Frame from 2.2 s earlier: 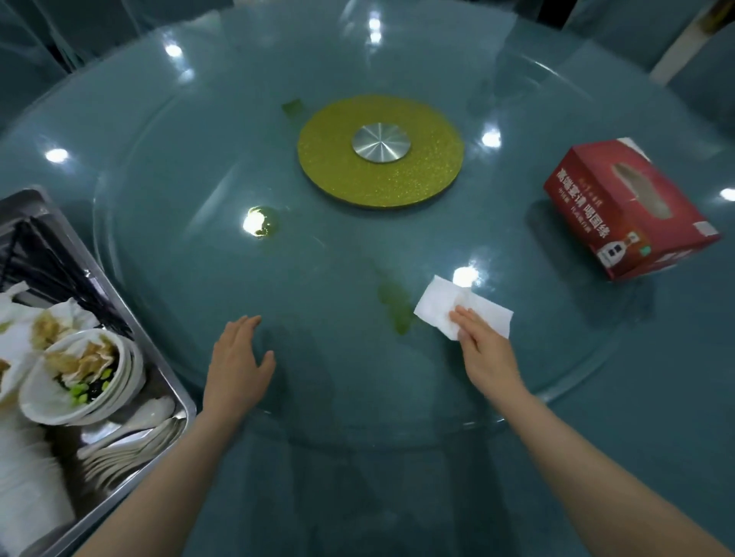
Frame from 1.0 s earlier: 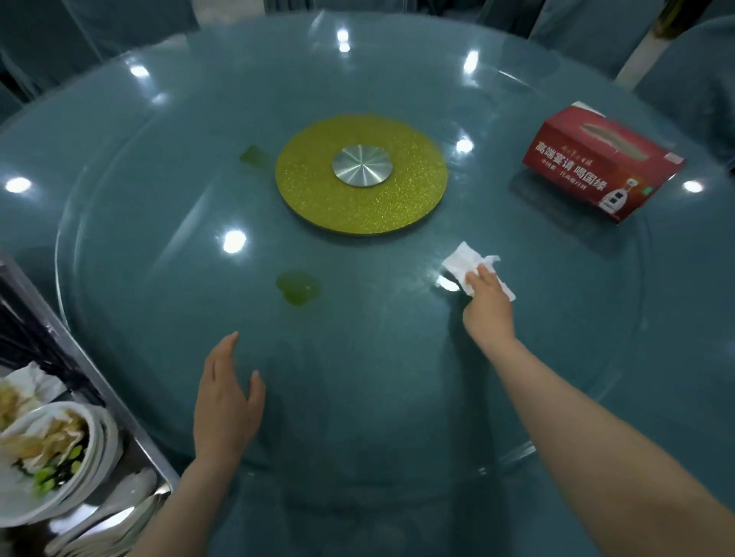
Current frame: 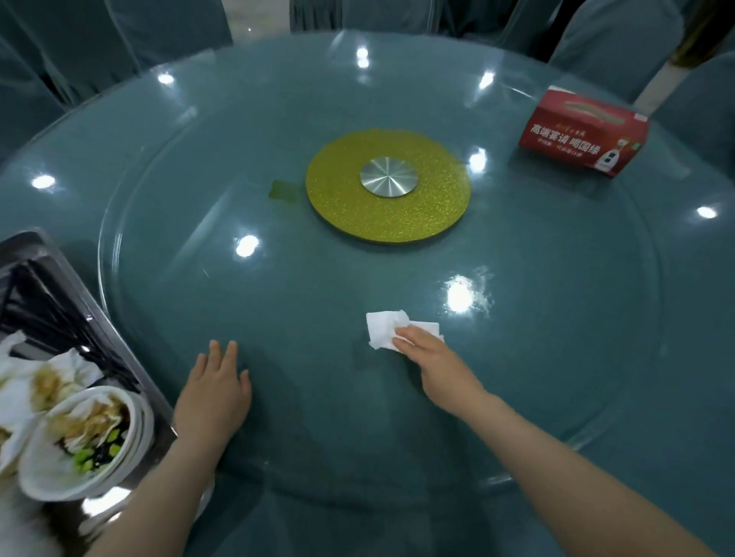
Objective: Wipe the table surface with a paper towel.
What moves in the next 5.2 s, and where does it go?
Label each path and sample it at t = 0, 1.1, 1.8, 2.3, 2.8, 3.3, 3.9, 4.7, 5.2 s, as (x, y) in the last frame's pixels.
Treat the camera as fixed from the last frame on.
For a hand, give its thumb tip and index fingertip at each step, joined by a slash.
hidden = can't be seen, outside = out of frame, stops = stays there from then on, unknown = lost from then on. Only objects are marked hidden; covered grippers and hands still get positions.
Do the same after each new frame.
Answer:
white paper towel: (399, 331) (371, 363) (439, 364) (472, 319) (466, 296) (376, 298) (406, 243) (406, 230) (360, 318)
left hand: (243, 368)/(226, 341) (271, 391)/(262, 355) (356, 407)/(358, 377) (311, 346)/(302, 314) (286, 301)/(240, 269) (314, 315)/(270, 294) (336, 325)/(279, 298) (337, 360)/(282, 295) (309, 359)/(269, 309)
right hand: (430, 360)/(394, 335) (402, 383)/(370, 359) (449, 364)/(450, 363) (487, 329)/(483, 310) (482, 320)/(471, 295) (386, 321)/(373, 305) (417, 263)/(399, 244) (416, 253)/(404, 231) (383, 346)/(352, 317)

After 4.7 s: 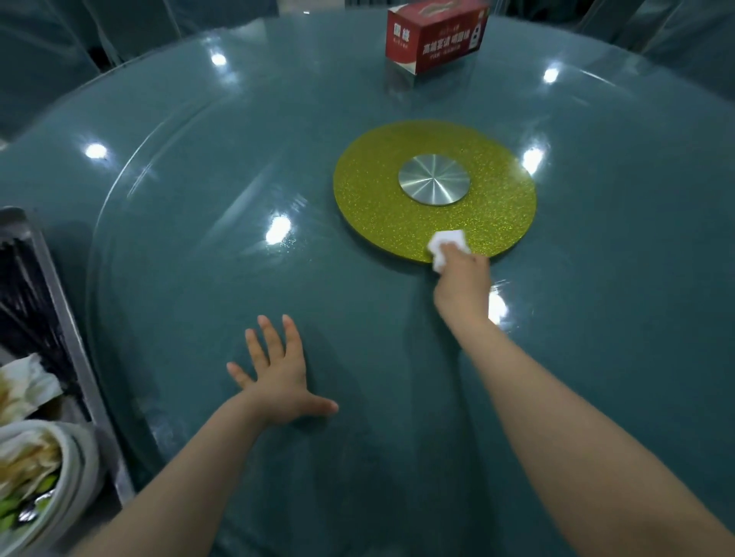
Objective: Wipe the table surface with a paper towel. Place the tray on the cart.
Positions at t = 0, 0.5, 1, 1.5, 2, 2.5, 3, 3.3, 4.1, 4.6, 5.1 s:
white paper towel: (447, 248) (377, 357) (426, 328) (295, 260) (245, 413) outside outside hidden hidden hidden hidden
metal tray with dirty dishes: (44, 396) (44, 396) (44, 396) (44, 396) (44, 396) (44, 396) (35, 411) (54, 458) outside outside outside
left hand: (340, 408)/(283, 316) (304, 407)/(263, 335) (252, 416)/(214, 361) (164, 450)/(172, 398) outside outside outside outside outside outside unknown
right hand: (458, 280)/(444, 251) (400, 402)/(366, 358) (439, 366)/(420, 332) (304, 294)/(281, 275) (257, 444)/(219, 424) outside outside outside outside outside outside

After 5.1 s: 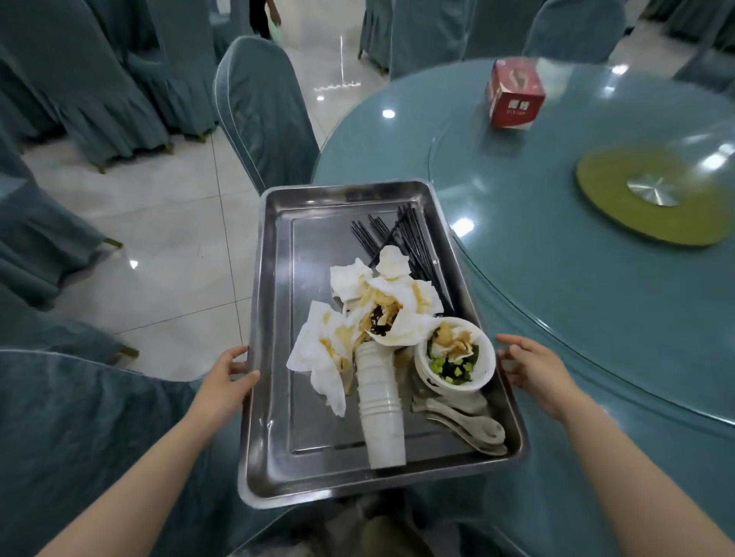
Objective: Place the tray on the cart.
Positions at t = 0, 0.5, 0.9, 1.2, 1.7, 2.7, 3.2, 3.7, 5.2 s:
metal tray with dirty dishes: (367, 331) (361, 323) (266, 301) (55, 379) hidden hidden hidden hidden hidden
left hand: (257, 372)/(249, 347) (251, 318)/(238, 297) (109, 346)/(77, 320) outside unknown
right hand: (512, 350)/(495, 341) (467, 282)/(460, 265) (377, 222)/(360, 196) (189, 241)/(131, 193) outside unknown

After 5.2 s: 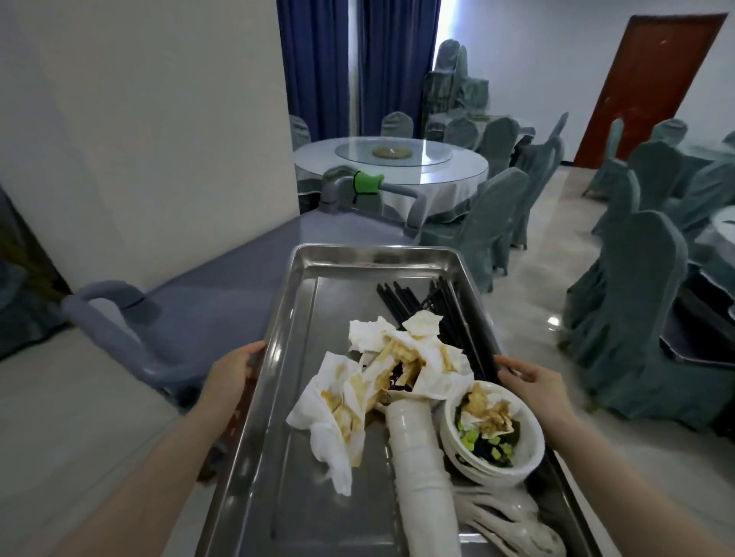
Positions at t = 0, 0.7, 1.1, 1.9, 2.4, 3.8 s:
metal tray with dirty dishes: (385, 400) (352, 283) (330, 273) (316, 255) (293, 253) (337, 249)
left hand: (255, 350)/(276, 346) (256, 259)/(263, 260) (243, 246)/(249, 253) (227, 246)/(232, 242) (213, 274)/(219, 267) (332, 337)/(302, 317)
right hand: (500, 373)/(493, 359) (419, 265)/(416, 258) (395, 256)/(392, 251) (373, 253)/(372, 248) (346, 243)/(335, 261) (373, 283)/(362, 275)

